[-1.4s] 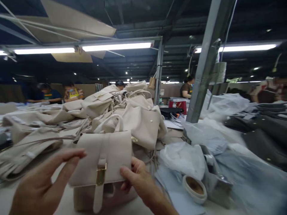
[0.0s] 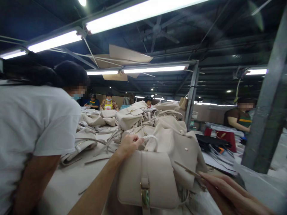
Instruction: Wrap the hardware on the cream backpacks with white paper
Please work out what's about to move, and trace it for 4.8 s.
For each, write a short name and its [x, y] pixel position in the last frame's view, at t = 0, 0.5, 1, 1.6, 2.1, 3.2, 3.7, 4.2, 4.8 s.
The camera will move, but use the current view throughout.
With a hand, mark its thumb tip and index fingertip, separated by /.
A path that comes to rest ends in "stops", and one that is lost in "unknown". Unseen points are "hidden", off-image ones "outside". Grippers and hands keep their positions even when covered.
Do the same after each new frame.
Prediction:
cream backpack: [146, 182] [138, 180] [143, 186] [145, 210] stops
cream leather tag with strap and gold hardware: hidden hidden [160, 175] [150, 175] [148, 163] [146, 168] [145, 168] [146, 173] [149, 172]
left hand: [143, 139]/[137, 146] [143, 141]/[139, 140] [151, 139]/[152, 143] [144, 170]/[151, 174] [146, 161]/[143, 164] [144, 177]/[142, 172] [151, 175]/[140, 173] [148, 190]/[144, 176] [145, 179]/[150, 184]

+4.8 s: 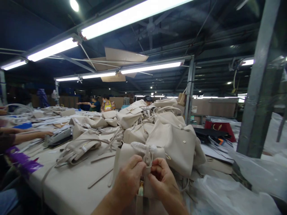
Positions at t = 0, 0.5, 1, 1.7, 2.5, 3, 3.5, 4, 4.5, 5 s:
cream leather tag with strap and gold hardware: [148, 161] [145, 163] [141, 185] [139, 178] [138, 178] [137, 178] [137, 178] [141, 178] [145, 182] [139, 179]
white wrapping paper sheet: hidden hidden hidden hidden outside outside outside [163, 185] [152, 186] [144, 183]
left hand: [143, 167]/[149, 170] [141, 153]/[144, 158] [147, 155]/[145, 160] [147, 168]/[148, 172] [144, 166]/[146, 172] [143, 165]/[144, 170] [143, 166]/[144, 171] [145, 167]/[146, 173] [151, 173]/[147, 182] [145, 168]/[141, 176]
right hand: [148, 174]/[152, 167] [149, 170]/[148, 174] unknown

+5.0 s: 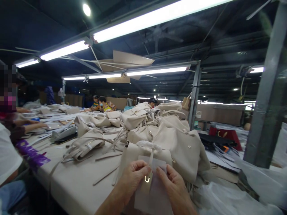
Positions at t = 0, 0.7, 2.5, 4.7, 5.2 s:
cream leather tag with strap and gold hardware: [148, 178] [148, 165] [153, 151] [161, 149] [158, 154]
white wrapping paper sheet: [152, 182] [149, 180] [157, 171] [180, 171] [166, 173]
left hand: [154, 167]/[149, 176] [148, 165]/[141, 155] [153, 172]/[151, 170] [172, 161]/[170, 161] [163, 153]/[166, 158]
right hand: [156, 166]/[156, 173] [149, 162]/[152, 157] [152, 152]/[153, 141] [178, 178]/[170, 180] unknown

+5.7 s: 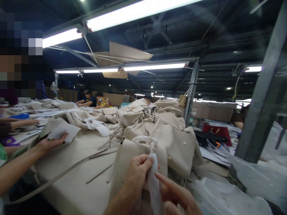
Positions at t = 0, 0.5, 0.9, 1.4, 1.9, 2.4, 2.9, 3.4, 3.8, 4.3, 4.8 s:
cream leather tag with strap and gold hardware: [152, 152] [149, 152] [149, 153] [149, 157] [151, 156] [150, 157] [151, 157] [148, 157] [148, 157] [147, 156] [148, 159]
white wrapping paper sheet: [154, 182] [149, 186] [148, 187] [149, 188] [147, 187] [145, 184] [146, 184] [147, 166] [144, 176] [142, 175] [146, 172]
left hand: [157, 156]/[157, 165] [151, 155]/[147, 162] [147, 157]/[144, 162] [151, 166]/[147, 161] [151, 170]/[148, 164] [151, 168]/[148, 164] [152, 167]/[149, 163] [150, 165]/[148, 167] [147, 169]/[150, 170] [145, 168]/[141, 168] [148, 168]/[148, 170]
right hand: [163, 182]/[158, 167] [150, 157]/[150, 164] [148, 159]/[149, 163] [149, 164]/[147, 164] [150, 164]/[150, 161] outside outside unknown

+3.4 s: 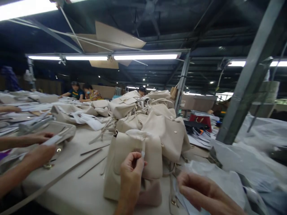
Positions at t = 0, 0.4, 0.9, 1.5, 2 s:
white wrapping paper sheet: [143, 158] [140, 168] [138, 167] [141, 164] [140, 168]
left hand: [146, 157]/[143, 159] [143, 160]/[145, 161] [141, 160]/[137, 160] [144, 159]/[144, 162] [143, 158]/[134, 163]

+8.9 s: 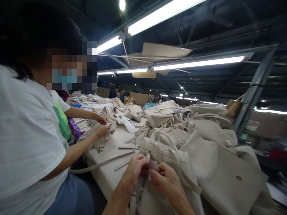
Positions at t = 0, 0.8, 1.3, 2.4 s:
cream backpack: [164, 179] [165, 176] [165, 177] [161, 191]
small white paper piece: [152, 168] [148, 161] [146, 162] [140, 179]
left hand: [152, 158]/[147, 163] [149, 160]/[144, 166] [149, 161]/[141, 162] [142, 177]/[136, 170]
right hand: [150, 170]/[157, 174] [147, 162]/[148, 167] [146, 163]/[146, 169] [141, 176]/[143, 180]

